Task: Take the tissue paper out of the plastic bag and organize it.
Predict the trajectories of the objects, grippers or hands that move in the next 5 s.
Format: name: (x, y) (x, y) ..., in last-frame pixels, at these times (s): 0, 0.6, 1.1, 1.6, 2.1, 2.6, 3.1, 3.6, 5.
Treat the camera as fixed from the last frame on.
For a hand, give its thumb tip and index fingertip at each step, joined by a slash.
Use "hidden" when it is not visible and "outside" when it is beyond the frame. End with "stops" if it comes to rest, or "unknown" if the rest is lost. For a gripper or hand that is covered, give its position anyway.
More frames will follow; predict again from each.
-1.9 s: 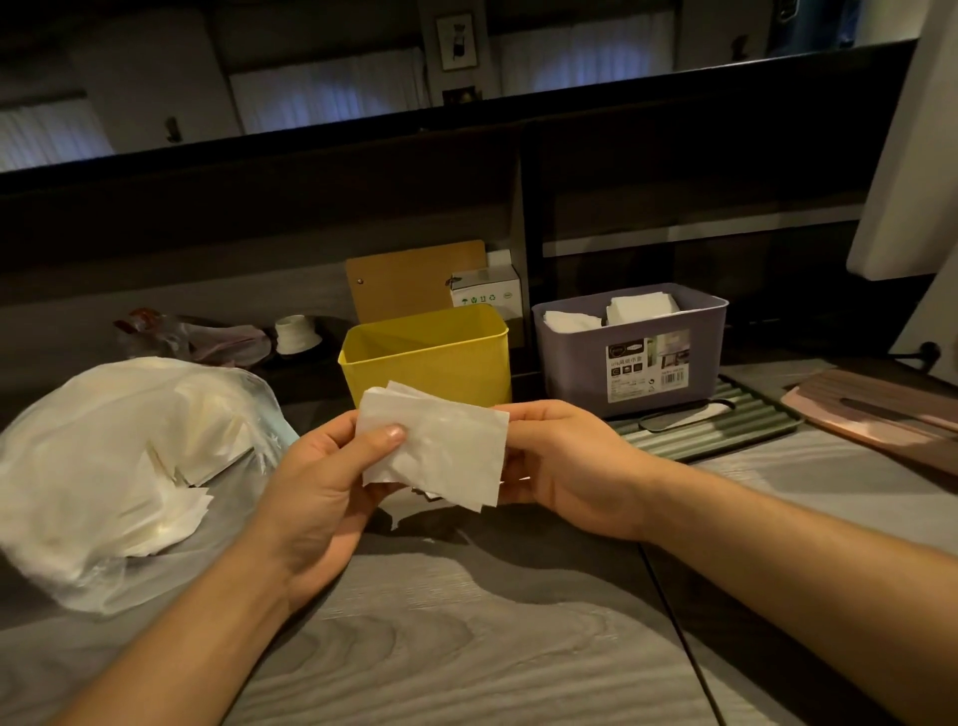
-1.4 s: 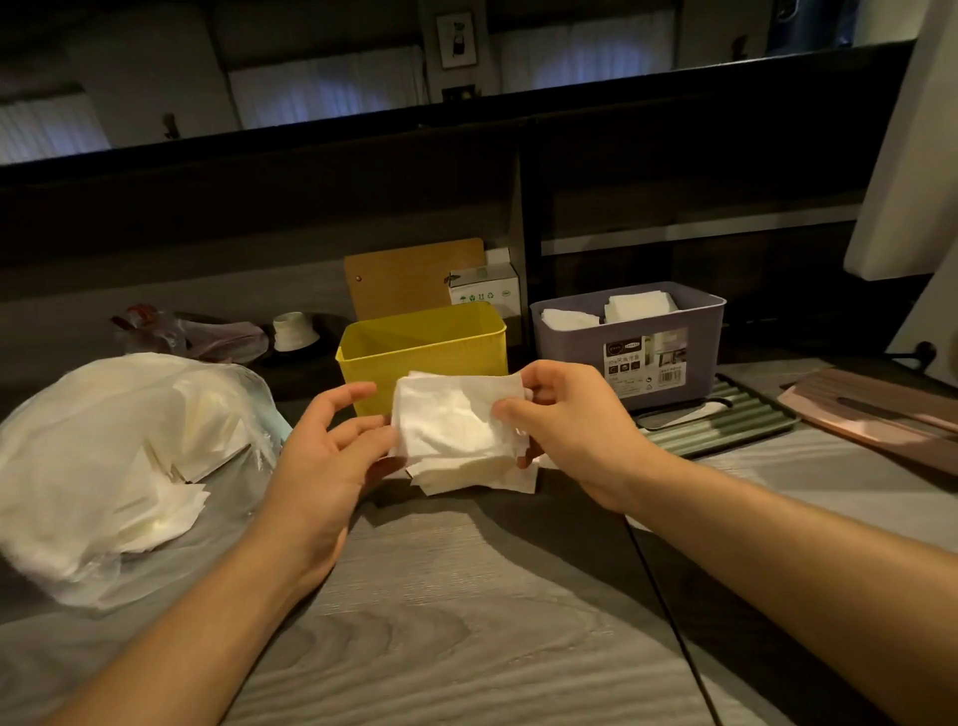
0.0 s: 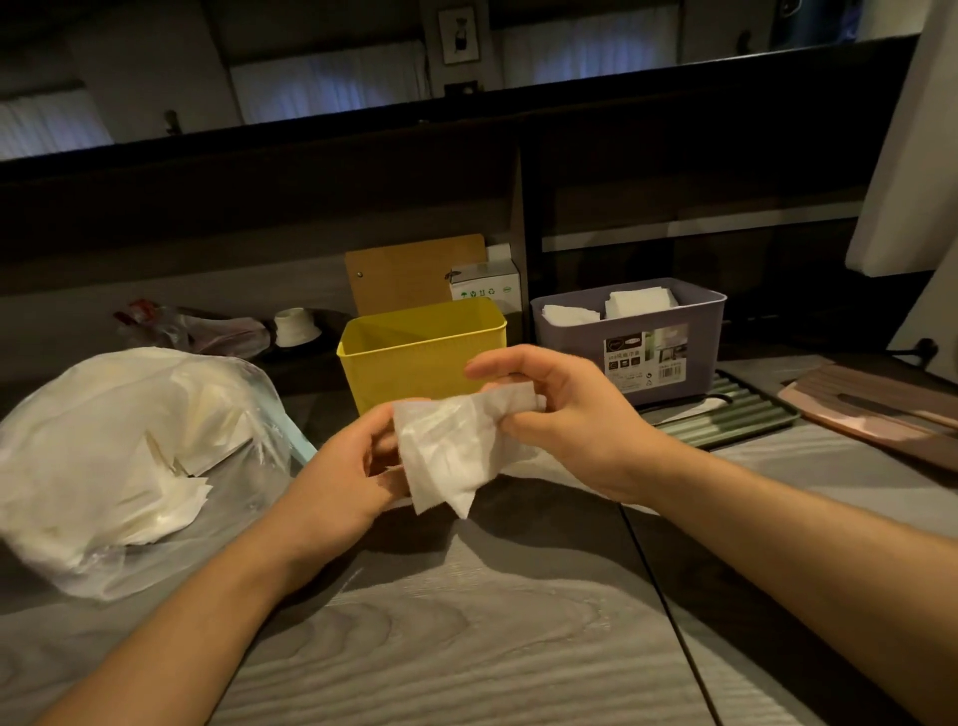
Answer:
small stack of white tissues: (457, 446) (461, 468) (464, 466) (460, 462) (465, 481) (517, 421) (484, 437) (441, 463) (458, 473)
left hand: (427, 481)/(440, 413) (421, 467)/(443, 453) (431, 469)/(435, 436) (444, 459)/(444, 409) (421, 462)/(453, 436) (510, 548)/(489, 401) (408, 419)/(416, 427) (417, 412)/(454, 425) (446, 469)/(452, 391)
right hand: (504, 424)/(465, 370) (507, 451)/(477, 414) (505, 445)/(486, 417) (500, 448)/(464, 394) (487, 441)/(464, 426) (498, 385)/(493, 378) (498, 386)/(486, 393) (471, 421)/(462, 418) (474, 470)/(443, 381)

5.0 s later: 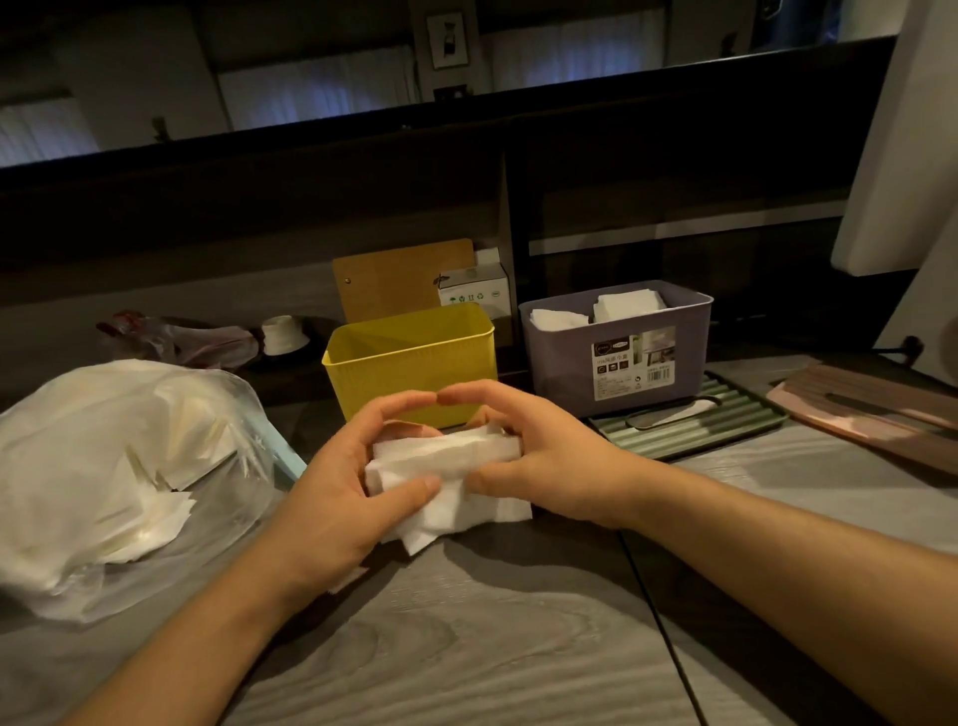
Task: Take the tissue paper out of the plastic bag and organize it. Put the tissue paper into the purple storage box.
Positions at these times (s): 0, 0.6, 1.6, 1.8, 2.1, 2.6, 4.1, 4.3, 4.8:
small stack of white tissues: (446, 482) (440, 458) (452, 434) (540, 299) (574, 282) (559, 312) stops
clear plastic bag of tissues: (127, 482) (127, 482) (127, 482) (127, 482) (127, 482) (127, 482) (94, 458) stops
left hand: (434, 478)/(438, 400) (421, 469)/(415, 372) (430, 456)/(445, 428) (413, 444)/(435, 433) (417, 454)/(439, 449) (424, 460)/(443, 458) (113, 572)/(138, 550) (104, 567)/(123, 574) (97, 564)/(109, 581)
right hand: (462, 479)/(429, 389) (480, 450)/(448, 385) (476, 413)/(489, 348) (550, 290)/(569, 223) (596, 279)/(587, 263) (591, 326)/(583, 329) (82, 502)/(144, 474) (94, 485)/(147, 478) (81, 516)/(121, 497)

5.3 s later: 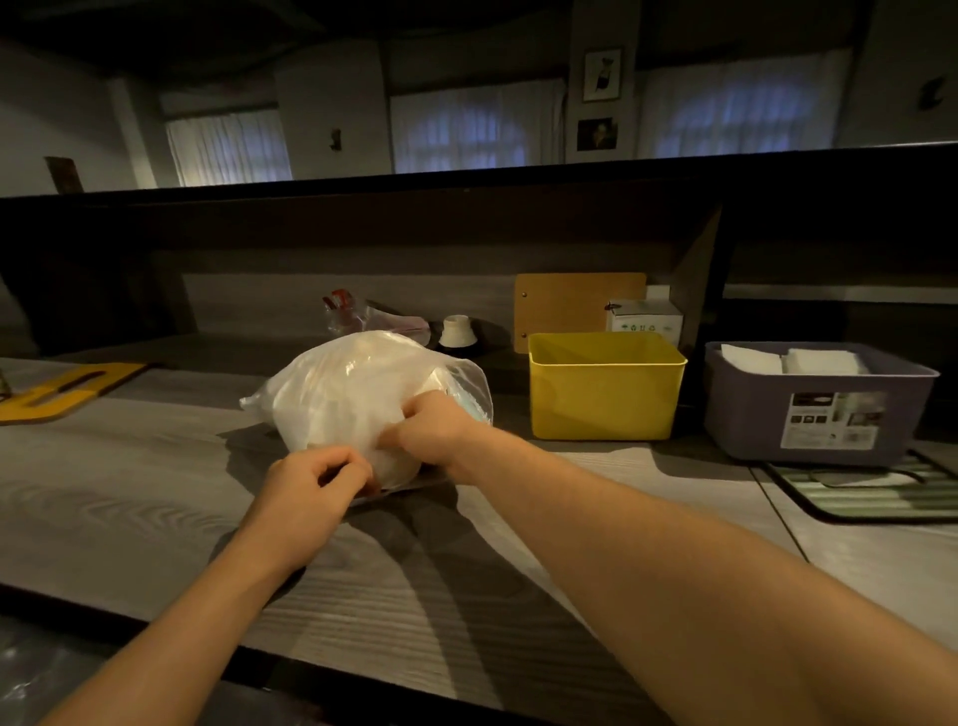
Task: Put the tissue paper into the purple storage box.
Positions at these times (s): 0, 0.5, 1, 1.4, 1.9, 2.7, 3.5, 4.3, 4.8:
clear plastic bag of tissues: (368, 403) (369, 398) (368, 401) (355, 406) (356, 425) stops
loose bunch of white tissues: hidden hidden hidden (439, 440) (664, 488) (699, 501) (704, 510) stops
stack of folded white tissues: hidden hidden hidden hidden hidden (671, 457) (632, 437) (604, 437) (608, 441)
left hand: (365, 467)/(379, 489) (361, 463)/(374, 487) (359, 462)/(366, 494) (363, 474)/(376, 505) (639, 515)/(632, 445) (661, 492)/(651, 429) (613, 422)/(625, 416) (590, 420)/(596, 407) (593, 423)/(602, 412)
right hand: (373, 434)/(388, 421) (369, 437)/(385, 422) (365, 434)/(377, 424) (436, 428)/(443, 416) (652, 452)/(637, 420) (696, 429)/(680, 442) (681, 426)/(676, 375) (678, 522)/(644, 473) (688, 489)/(659, 474)

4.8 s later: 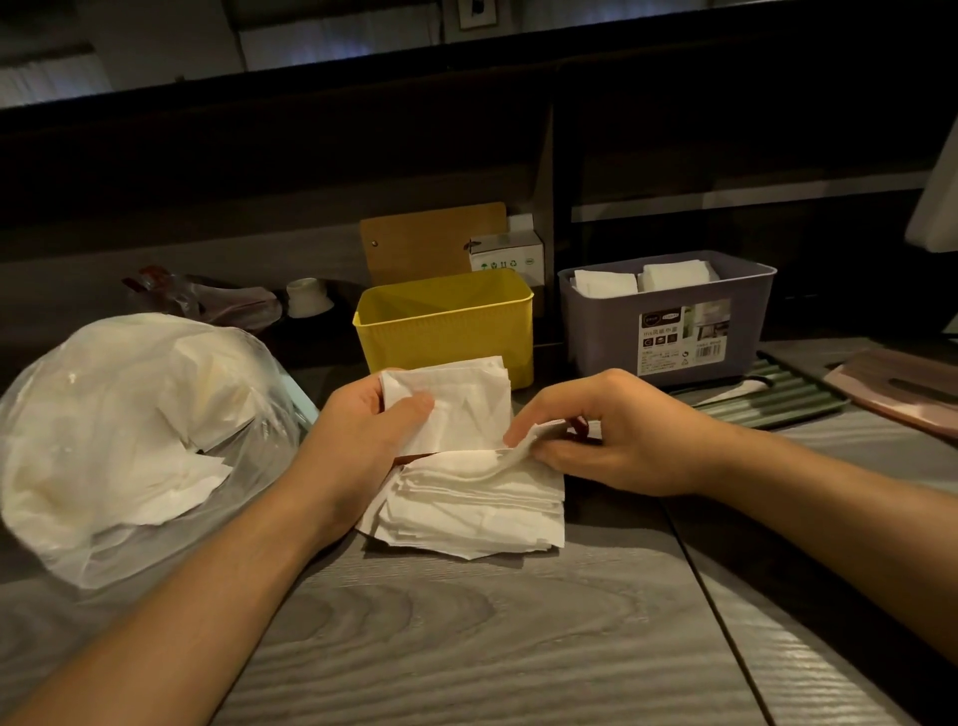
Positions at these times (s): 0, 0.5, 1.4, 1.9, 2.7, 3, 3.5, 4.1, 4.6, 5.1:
stack of folded white tissues: (449, 406) (469, 403) (472, 409) (461, 411) (452, 407) (457, 408) (457, 404) (479, 415) (484, 414) (481, 406)
left hand: (427, 387)/(438, 373) (437, 372)/(463, 362) (419, 366)/(454, 371) (416, 366)/(453, 369) (426, 393)/(452, 384) (430, 394)/(454, 384) (435, 393)/(458, 380) (443, 374)/(478, 383) (430, 370)/(465, 375) (422, 368)/(457, 370)
right hand: (534, 447)/(504, 434) (516, 383)/(499, 379) (531, 375)/(511, 385) (549, 325)/(519, 325) (496, 518)/(469, 478) (512, 487)/(487, 471) (537, 412)/(523, 417) (532, 367)/(512, 374) (548, 356)/(528, 366) (562, 361)/(546, 382)

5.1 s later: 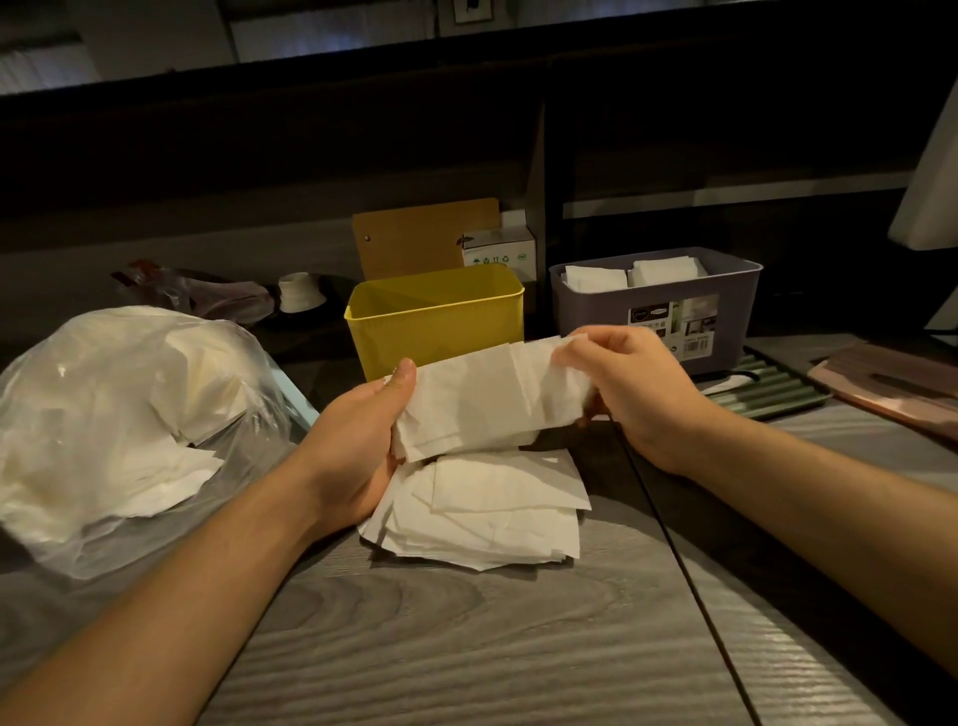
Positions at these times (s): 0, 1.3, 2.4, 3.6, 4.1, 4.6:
stack of folded white tissues: (472, 400) (467, 411) (451, 398) (463, 411) (467, 422) (477, 418)
left hand: (413, 361)/(448, 364) (425, 372)/(451, 371) (400, 366)/(432, 357) (414, 365)/(456, 360) (447, 413)/(464, 372) (457, 422)/(469, 380)
right hand: (551, 355)/(536, 376) (584, 268)/(548, 259) (556, 392)/(560, 415) (532, 384)/(491, 350) (543, 387)/(489, 350) (581, 353)/(529, 341)

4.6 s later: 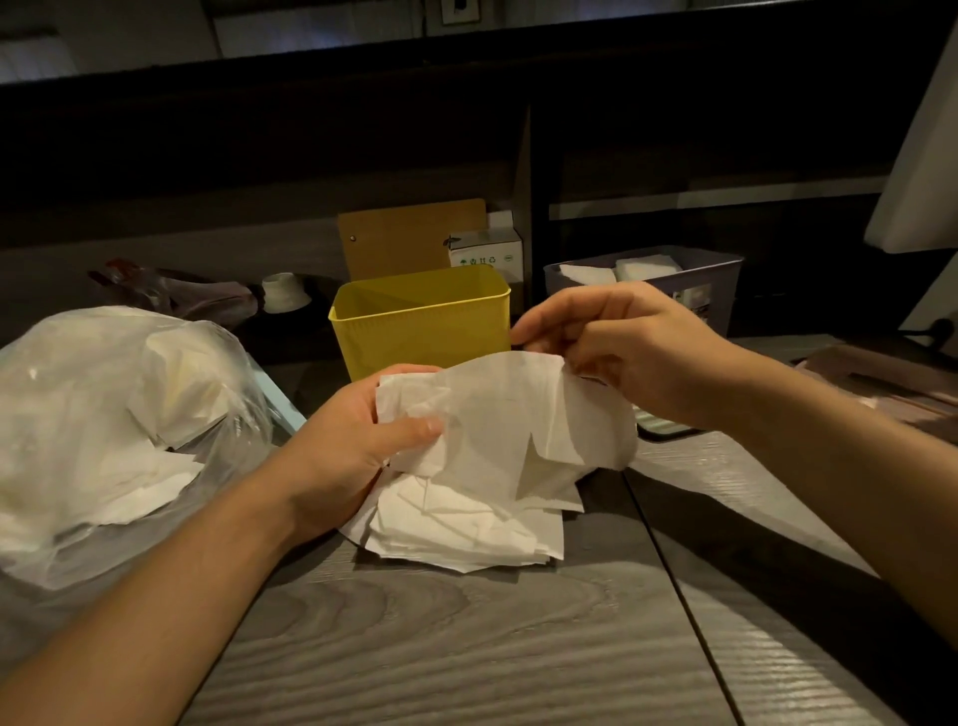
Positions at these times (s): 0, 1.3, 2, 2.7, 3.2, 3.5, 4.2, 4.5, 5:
stack of folded white tissues: (464, 419) (454, 425) (440, 429) (430, 399) (424, 400) (430, 399) (431, 413) (447, 430) (468, 407)
left hand: (443, 423)/(456, 381) (434, 405)/(457, 384) (422, 413)/(441, 373) (402, 407)/(409, 356) (408, 411)/(420, 358) (407, 414)/(420, 358) (410, 398)/(428, 365) (426, 391)/(446, 358) (442, 411)/(455, 338)
right hand: (568, 353)/(515, 342) (559, 319)/(544, 315) (395, 390)/(323, 324) (517, 484)/(502, 469) (516, 437)/(513, 431) (455, 504)/(449, 449) (488, 369)/(445, 301) (432, 399)/(365, 320) (503, 422)/(488, 317)

